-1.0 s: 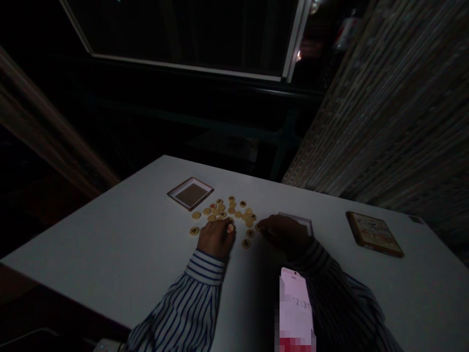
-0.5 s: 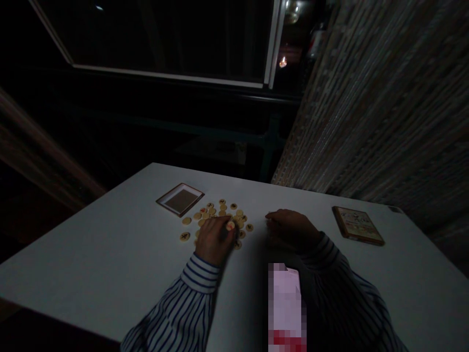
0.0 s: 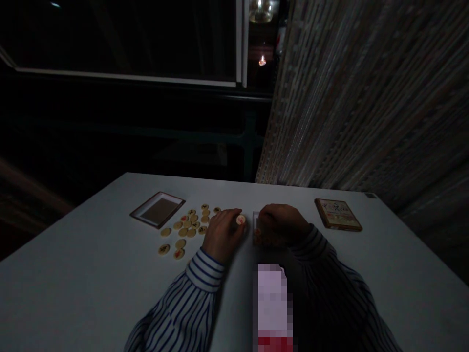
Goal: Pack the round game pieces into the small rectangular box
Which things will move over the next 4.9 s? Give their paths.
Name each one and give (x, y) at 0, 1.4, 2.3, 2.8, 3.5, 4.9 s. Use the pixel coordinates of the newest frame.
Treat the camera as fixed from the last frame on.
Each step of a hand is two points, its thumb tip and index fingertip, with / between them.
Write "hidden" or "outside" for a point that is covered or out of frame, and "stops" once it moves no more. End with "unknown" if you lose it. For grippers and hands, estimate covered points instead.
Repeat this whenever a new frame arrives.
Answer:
round wooden game piece: (240, 220) (261, 206) stops
left hand: (242, 223)/(242, 212) (260, 213)/(262, 204) (262, 205)/(262, 205) stops
right hand: (263, 215)/(262, 218) (266, 212)/(264, 214) (266, 213)/(265, 215) (266, 211)/(265, 212) (267, 210)/(265, 207) (263, 214)/(260, 206)

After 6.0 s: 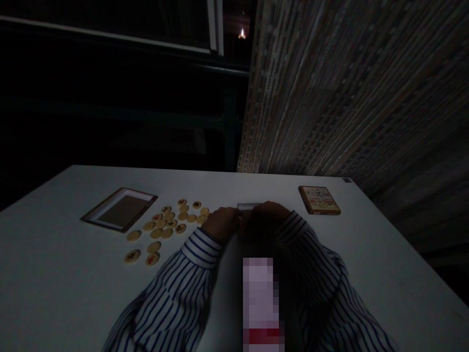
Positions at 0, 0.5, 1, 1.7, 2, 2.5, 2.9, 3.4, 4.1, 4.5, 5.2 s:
round wooden game piece: (154, 246) (154, 246) (154, 246) (154, 246) (154, 246) (154, 246) hidden hidden (142, 242) (130, 243) (138, 246)
left hand: (239, 219)/(245, 217) (241, 221)/(245, 222) (242, 221)/(242, 225) (242, 221)/(242, 226) (242, 221)/(242, 226) (226, 206)/(228, 204) (153, 231)/(157, 226) (145, 253)/(145, 254) (148, 241)/(152, 235) (124, 242)/(138, 232) (136, 246)/(143, 237)
right hand: (253, 225)/(256, 220) (248, 230)/(254, 225) (250, 230)/(252, 224) (247, 232)/(248, 224) (247, 232)/(248, 224) (254, 214)/(254, 214) (239, 216)/(238, 215) (202, 233)/(206, 231) (193, 236)/(198, 235) (178, 235)/(180, 230) (139, 254)/(145, 239)

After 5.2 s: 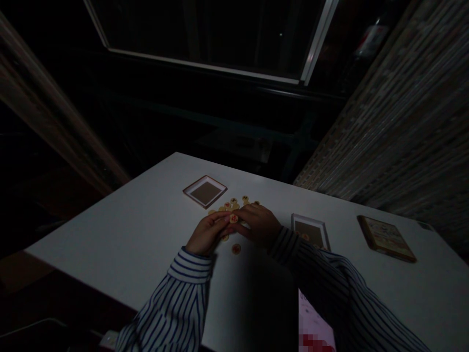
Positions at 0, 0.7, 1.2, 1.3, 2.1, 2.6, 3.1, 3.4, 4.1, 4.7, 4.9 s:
round wooden game piece: (234, 219) hidden hidden hidden (242, 234) (242, 234) (242, 234) hidden hidden hidden hidden
round wooden game piece: (227, 216) (227, 216) (227, 216) (227, 216) (222, 210) (218, 205) (218, 207) (220, 210) (225, 220) (223, 223) (223, 223)
left hand: (232, 219)/(232, 214) (206, 212)/(206, 209) (214, 216)/(214, 214) (218, 218)/(219, 215) (230, 220)/(231, 220) (219, 208)/(218, 203) (217, 208)/(217, 201) (218, 210)/(219, 205) (206, 212)/(206, 209) (214, 216)/(217, 214) (216, 213)/(217, 211)
right hand: (234, 225)/(233, 216) (241, 231)/(240, 227) (242, 235)/(244, 235) (242, 236)/(244, 234) (244, 227)/(243, 222) (244, 221)/(242, 217) (242, 221)/(240, 217) (235, 219)/(233, 212) (225, 223)/(225, 219) (225, 225)/(226, 224) (229, 221)/(229, 220)

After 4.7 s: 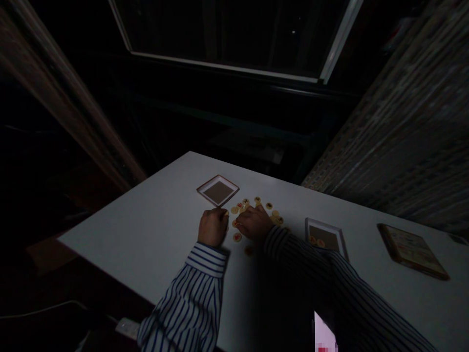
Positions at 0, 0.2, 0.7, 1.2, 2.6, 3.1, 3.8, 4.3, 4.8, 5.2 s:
left hand: (227, 215)/(229, 214) (229, 212)/(230, 210) (222, 205)/(224, 203) (225, 208)/(227, 206) (217, 209)/(219, 206) (234, 211)/(231, 202) (233, 210)/(232, 207) (234, 208)/(230, 211) (234, 211)/(231, 214) (233, 209)/(232, 206)
right hand: (238, 225)/(239, 225) (242, 221)/(242, 220) (243, 215)/(243, 214) (230, 214)/(228, 208) (233, 212)/(231, 209) (233, 202)/(231, 201) (246, 202)/(244, 203) (263, 206)/(260, 207) (252, 220)/(251, 218) (247, 226)/(248, 221)

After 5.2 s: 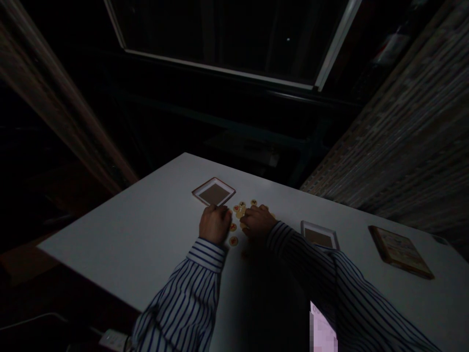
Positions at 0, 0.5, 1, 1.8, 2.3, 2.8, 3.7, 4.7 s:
round wooden game piece: (245, 219) (247, 211) (247, 214) (243, 211) (249, 214) (269, 221) (298, 224) hidden
left hand: (230, 212)/(228, 209) (232, 215)/(236, 206) (249, 222)/(248, 210) (246, 217)/(243, 209) (255, 221)/(249, 212) (274, 227)/(268, 219) (302, 230)/(298, 222) (316, 240)/(315, 230)
right hand: (244, 230)/(244, 225) (244, 217)/(244, 215) (249, 216)/(245, 214) (267, 210)/(263, 208) (298, 208)/(290, 204) (327, 218)/(319, 212) (330, 225)/(325, 223) (323, 234)/(319, 233)

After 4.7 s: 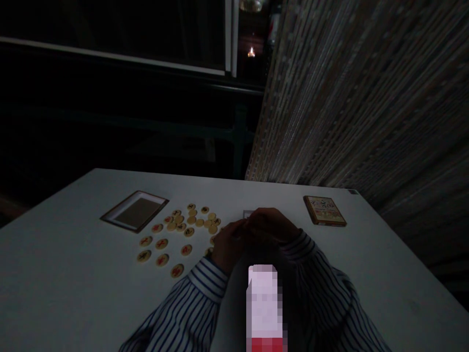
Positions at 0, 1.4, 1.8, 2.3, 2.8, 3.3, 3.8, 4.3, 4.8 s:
left hand: (247, 231)/(248, 221) (238, 222)/(241, 216) (237, 221)/(239, 219) (238, 222)/(240, 218) (238, 224)/(239, 222) (241, 232)/(242, 225) stops
right hand: (251, 224)/(249, 223) (242, 225)/(240, 224) (241, 229)/(239, 221) (242, 227)/(240, 221) (258, 218)/(257, 218) (267, 228)/(268, 230) (270, 230)/(269, 231) (270, 233)/(268, 233) (270, 235)/(269, 234)

